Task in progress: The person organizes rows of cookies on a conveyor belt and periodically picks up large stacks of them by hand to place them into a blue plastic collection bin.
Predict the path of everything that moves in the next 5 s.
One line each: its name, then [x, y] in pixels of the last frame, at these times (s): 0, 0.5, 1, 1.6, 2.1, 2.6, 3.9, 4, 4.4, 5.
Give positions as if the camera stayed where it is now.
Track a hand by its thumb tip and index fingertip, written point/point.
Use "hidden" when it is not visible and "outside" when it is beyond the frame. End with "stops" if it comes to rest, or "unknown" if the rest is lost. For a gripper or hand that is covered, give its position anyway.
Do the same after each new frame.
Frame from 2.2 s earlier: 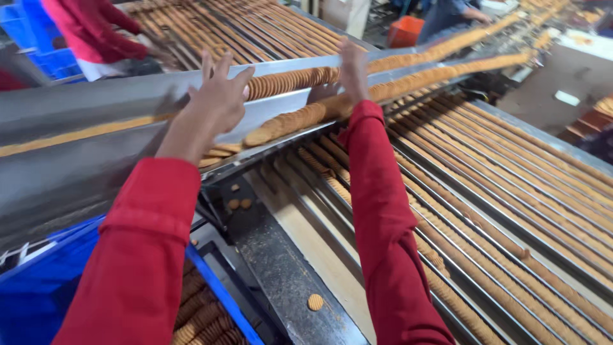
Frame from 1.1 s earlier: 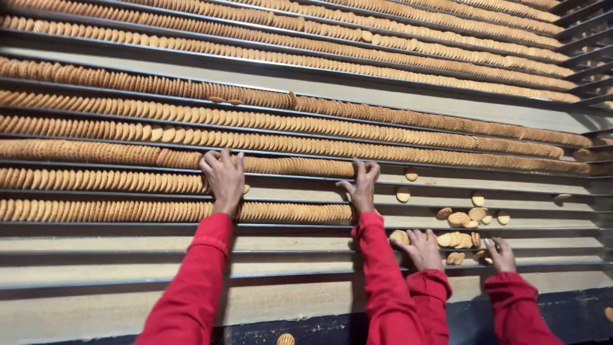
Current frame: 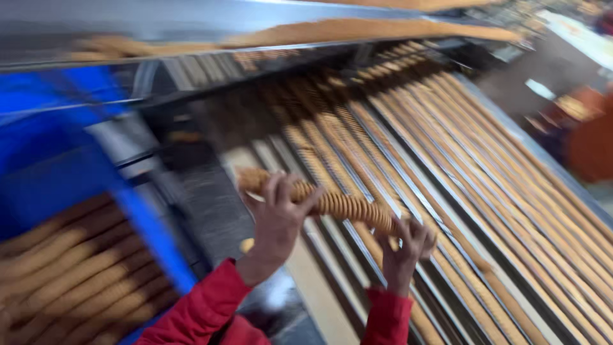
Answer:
stack of round ridged cookies: [335, 204] outside outside [62, 59] [118, 42] hidden hidden hidden hidden hidden
stack of round ridged cookies: hidden hidden hidden hidden hidden [398, 250] [410, 255] [411, 259] [407, 267] [279, 89]
left hand: [310, 206]/[320, 190] outside outside outside [20, 84]/outside [237, 185]/[242, 146] [379, 238]/[388, 225] [379, 247]/[385, 235] [387, 260]/[390, 244] [254, 97]/[258, 78]
right hand: [374, 234]/[391, 215] outside [156, 50]/[164, 30] [250, 56]/[244, 43] [280, 9]/[280, 18] [340, 234]/[345, 230] [415, 297]/[432, 288] [418, 306]/[431, 297] [407, 294]/[423, 293] [359, 125]/[386, 99]

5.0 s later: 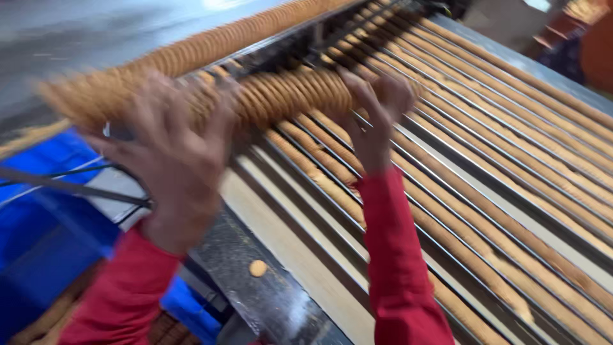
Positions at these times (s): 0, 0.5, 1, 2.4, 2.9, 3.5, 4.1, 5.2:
stack of round ridged cookies: [244, 102] [179, 53] hidden hidden hidden hidden hidden hidden
stack of round ridged cookies: hidden hidden [475, 236] [492, 286] [207, 219] [155, 102] hidden hidden
stack of round ridged cookies: hidden hidden hidden hidden hidden hidden [439, 228] [453, 257]
left hand: [217, 118]/[216, 99] [131, 70]/[129, 32] [317, 198]/[335, 176] [477, 283]/[479, 262] [178, 229]/[131, 232] [172, 231]/[161, 200] [423, 287]/[426, 259] [433, 250]/[426, 232]
right hand: [332, 116]/[350, 86] [222, 2]/outside [378, 182]/[380, 173] [512, 317]/[533, 308] [306, 202]/[322, 173] [347, 157]/[347, 150] [493, 279]/[507, 278] [472, 280]/[480, 273]

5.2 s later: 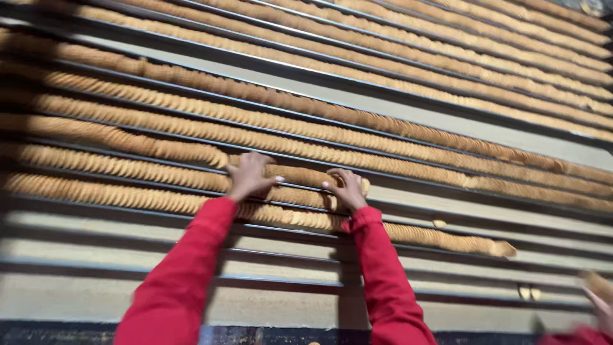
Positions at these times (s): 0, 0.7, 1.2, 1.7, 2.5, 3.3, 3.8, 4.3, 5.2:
stack of round ridged cookies: hidden hidden hidden [319, 189] [289, 188] hidden hidden hidden hidden

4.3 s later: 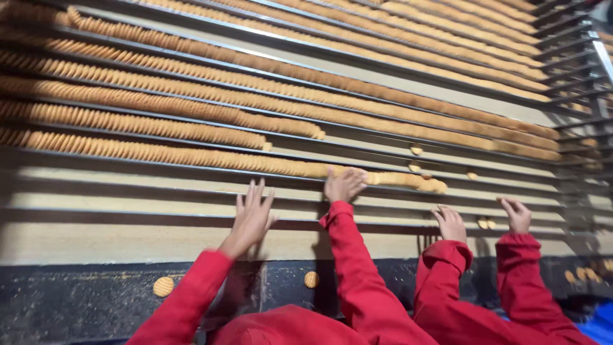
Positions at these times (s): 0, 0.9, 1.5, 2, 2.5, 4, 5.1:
stack of round ridged cookies: [297, 169] [270, 172] [280, 178] hidden outside hidden hidden
left hand: [277, 218]/[271, 191] [255, 184]/[244, 168] [263, 185]/[257, 166] unknown
right hand: [332, 162]/[357, 162] [301, 189]/[306, 174] [298, 193]/[306, 175] unknown

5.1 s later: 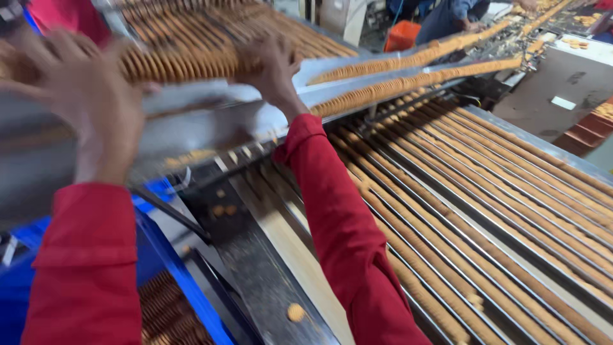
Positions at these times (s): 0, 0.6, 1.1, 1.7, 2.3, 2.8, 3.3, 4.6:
stack of round ridged cookies: hidden [549, 341] outside [463, 331] [472, 333] [209, 119] [314, 108] hidden
left hand: [156, 97]/[128, 61] [422, 281]/[438, 263] [458, 331]/[449, 299] [436, 308]/[441, 296] [458, 331]/[467, 314] [197, 147]/[185, 128] [332, 323]/[337, 292] [469, 279]/[465, 269]
right hand: [232, 80]/[239, 47] [451, 277]/[461, 268] outside outside outside [295, 113]/[299, 83] [386, 292]/[389, 284] outside

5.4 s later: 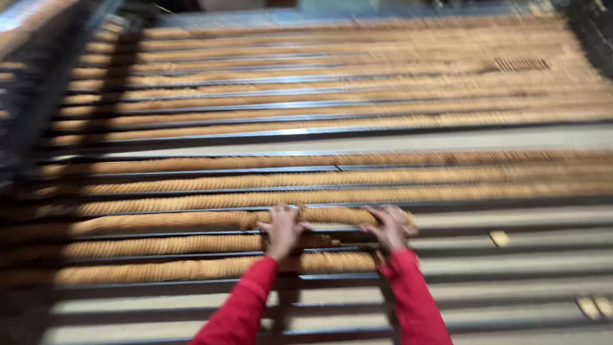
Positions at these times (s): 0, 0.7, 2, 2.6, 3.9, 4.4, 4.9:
stack of round ridged cookies: [337, 216] outside hidden hidden hidden hidden hidden
stack of round ridged cookies: hidden hidden [294, 229] [318, 241] hidden hidden hidden
stack of round ridged cookies: hidden hidden [270, 211] [270, 211] [270, 211] [303, 203] [317, 221]
right hand: [360, 225]/[365, 204] outside [359, 227]/[361, 222] [340, 253]/[344, 234] [334, 219]/[337, 211] [353, 215]/[368, 196] [351, 228]/[355, 214]

